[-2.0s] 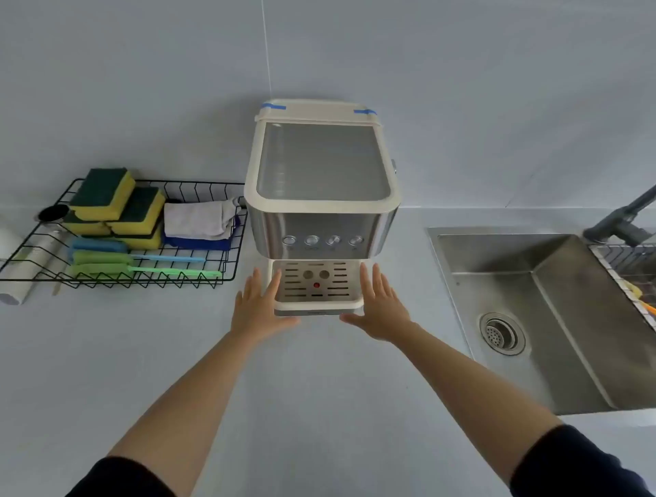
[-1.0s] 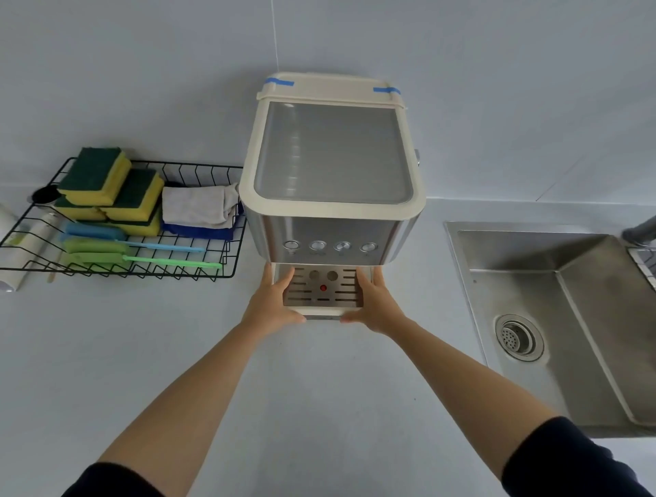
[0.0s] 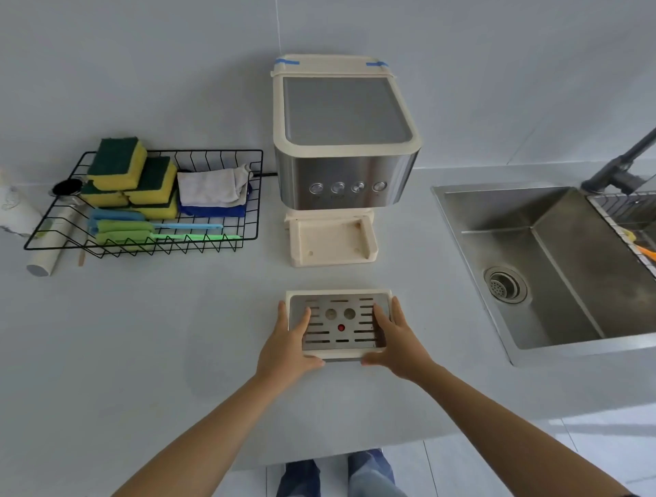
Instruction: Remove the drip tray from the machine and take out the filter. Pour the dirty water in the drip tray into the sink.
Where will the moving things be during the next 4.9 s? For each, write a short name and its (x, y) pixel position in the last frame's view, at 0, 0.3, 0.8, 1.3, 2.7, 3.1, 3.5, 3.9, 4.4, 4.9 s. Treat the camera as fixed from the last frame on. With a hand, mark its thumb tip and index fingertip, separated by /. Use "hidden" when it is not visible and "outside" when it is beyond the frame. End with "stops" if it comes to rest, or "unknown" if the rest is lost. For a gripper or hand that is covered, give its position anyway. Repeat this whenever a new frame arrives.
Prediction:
cream drip tray with red float: (339, 325) (337, 341) stops
slotted metal filter plate: (340, 323) (338, 338) (338, 340) (337, 340) (429, 277) (429, 279) (434, 278) (444, 283) stops
left hand: (325, 358)/(306, 301) (322, 375)/(304, 316) (321, 351)/(319, 317) (328, 363)/(329, 327) (417, 299)/(406, 277) (412, 302)/(404, 282) (413, 298)/(404, 258) (379, 309)/(353, 261) (339, 356)/(290, 293) (329, 383)/(280, 310)
right hand: (360, 360)/(369, 295) (357, 376)/(371, 310) (350, 355)/(353, 317) (346, 372)/(345, 332) (431, 303)/(424, 274) (428, 302)/(421, 276) (427, 300)/(420, 259) (404, 323)/(400, 264) (374, 369)/(385, 292) (370, 389)/(376, 306)

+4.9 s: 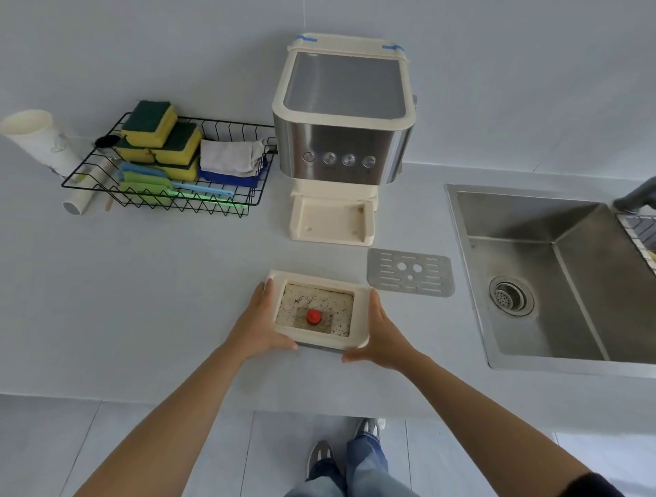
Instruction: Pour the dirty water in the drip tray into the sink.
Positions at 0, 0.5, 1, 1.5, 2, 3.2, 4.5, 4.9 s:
cream drip tray with red float: (317, 310) (368, 288) (479, 265) (569, 256) (576, 251) (571, 238) (583, 266) (582, 273)
left hand: (300, 347)/(269, 273) (349, 317)/(325, 246) (464, 292)/(434, 226) (564, 280)/(529, 227) (568, 267)/(537, 219) (583, 218)/(541, 190) (588, 240)/(535, 229) (584, 250)/(532, 246)
right hand: (337, 359)/(359, 285) (388, 334)/(408, 265) (504, 311)/(516, 252) (600, 295)/(597, 245) (606, 289)/(598, 245) (598, 255)/(581, 257) (613, 268)/(606, 278) (614, 277)/(619, 288)

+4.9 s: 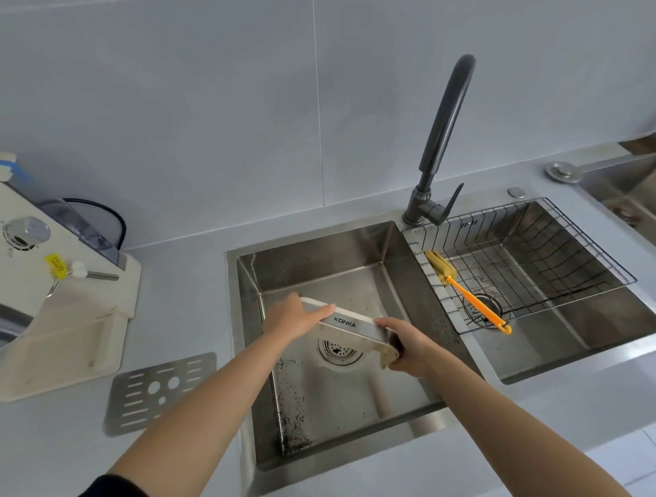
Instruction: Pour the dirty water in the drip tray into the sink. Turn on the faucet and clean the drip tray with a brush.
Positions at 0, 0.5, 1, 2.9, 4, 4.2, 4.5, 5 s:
cream drip tray with red float: (346, 328) (343, 296) (335, 285) (381, 260) (386, 262) (388, 263) (394, 265) (411, 267)
sponge brush with orange handle: (466, 294) (466, 294) (466, 294) (466, 294) (465, 292) (477, 281) (530, 261) (507, 262)
left hand: (335, 305)/(302, 306) (328, 295)/(285, 255) (286, 270)/(266, 269) (333, 257)/(343, 258) (337, 258)/(343, 259) (338, 257)/(345, 258) (345, 257)/(351, 258) (362, 258)/(369, 259)
right hand: (373, 324)/(375, 339) (382, 288)/(375, 297) (379, 283)/(377, 271) (449, 203)/(442, 200) (464, 299)/(463, 301) (480, 288)/(474, 294) (537, 275)/(524, 273) (551, 300)/(523, 278)

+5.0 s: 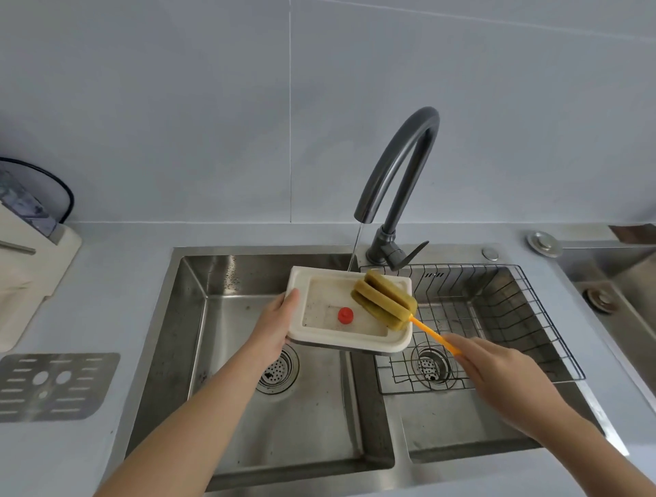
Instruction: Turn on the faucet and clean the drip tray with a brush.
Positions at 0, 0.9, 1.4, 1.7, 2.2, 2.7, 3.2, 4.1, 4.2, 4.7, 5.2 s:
cream drip tray with red float: (347, 310) (365, 291) (341, 282) (324, 279) (325, 289) (328, 285) (317, 267) (329, 277) (339, 279) (383, 287) (362, 280)
sponge brush with orange handle: (433, 334) (389, 289) (361, 289) (349, 290) (369, 288) (373, 271) (389, 288) (400, 292) (391, 286) (406, 302) (420, 304)
left hand: (298, 290)/(307, 291) (324, 256)/(333, 257) (301, 239)/(312, 238) (288, 236)/(296, 233) (286, 247)/(294, 246) (285, 245)/(294, 241) (275, 235)/(280, 234) (291, 242)/(296, 238) (301, 241)/(306, 237) (344, 241)/(347, 239) (319, 242)/(329, 245)
right hand: (473, 386)/(449, 354) (425, 309)/(391, 276) (397, 297)/(363, 276) (390, 301)/(352, 284) (398, 296)/(371, 280) (408, 281)/(371, 258) (426, 308)/(392, 279) (426, 303)/(399, 285) (417, 300)/(390, 279) (443, 314)/(405, 290) (462, 308)/(418, 286)

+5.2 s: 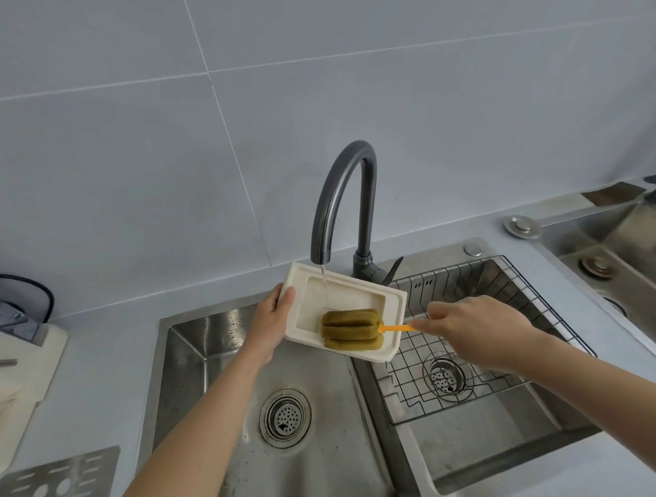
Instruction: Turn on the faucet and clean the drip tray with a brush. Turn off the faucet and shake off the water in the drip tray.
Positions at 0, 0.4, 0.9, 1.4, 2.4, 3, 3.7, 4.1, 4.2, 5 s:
cream drip tray with red float: (343, 313) (313, 307) (303, 317) (297, 310) (289, 300) (301, 318) (307, 320) stops
sponge brush with orange handle: (399, 328) (387, 326) (387, 318) (373, 318) (436, 328) (424, 353) (400, 364) (400, 372) stops
left hand: (293, 286)/(303, 286) (259, 286)/(270, 287) (257, 296)/(263, 297) (252, 294)/(251, 286) (239, 288)/(238, 280) (242, 309)/(249, 310) (249, 315)/(258, 315) (253, 315)/(263, 316) (253, 314)/(262, 318) (249, 320)/(260, 322)
right hand: (443, 321)/(396, 308) (416, 324)/(388, 310) (429, 311)/(390, 301) (412, 321)/(380, 309) (463, 329)/(439, 324) (437, 364)/(426, 366) (402, 362)/(404, 352) (413, 248)/(407, 273) (419, 240)/(403, 273) (373, 258)/(378, 262)

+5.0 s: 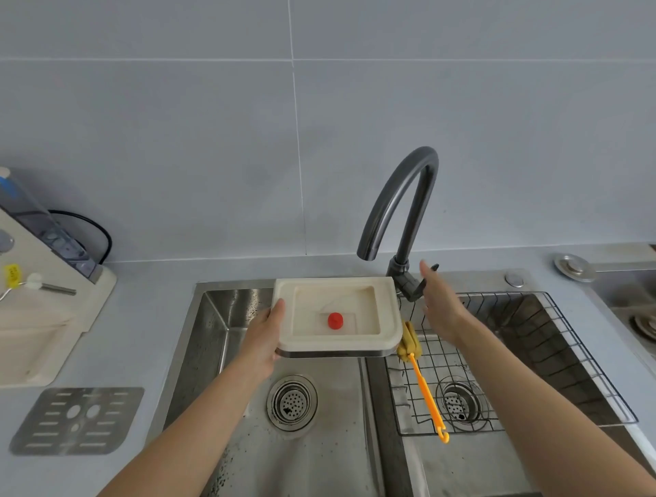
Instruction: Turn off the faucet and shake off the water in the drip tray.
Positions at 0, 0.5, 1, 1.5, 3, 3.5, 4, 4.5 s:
cream drip tray with red float: (336, 317) (322, 322) (305, 352) (294, 367) (301, 376) (304, 431) (301, 398) (259, 383)
left hand: (283, 300)/(291, 305) (264, 305)/(278, 311) (273, 364)/(267, 333) (270, 364)/(255, 342) (284, 364)/(278, 360) (284, 418)/(278, 424) (272, 402)/(259, 379) (229, 434)/(207, 370)
right hand: (414, 266)/(416, 272) (345, 373)/(362, 293) (332, 396)/(340, 337) (316, 390)/(318, 372) (329, 376)/(326, 387) (324, 421)/(328, 432) (327, 397)/(335, 394) (291, 427)/(297, 348)

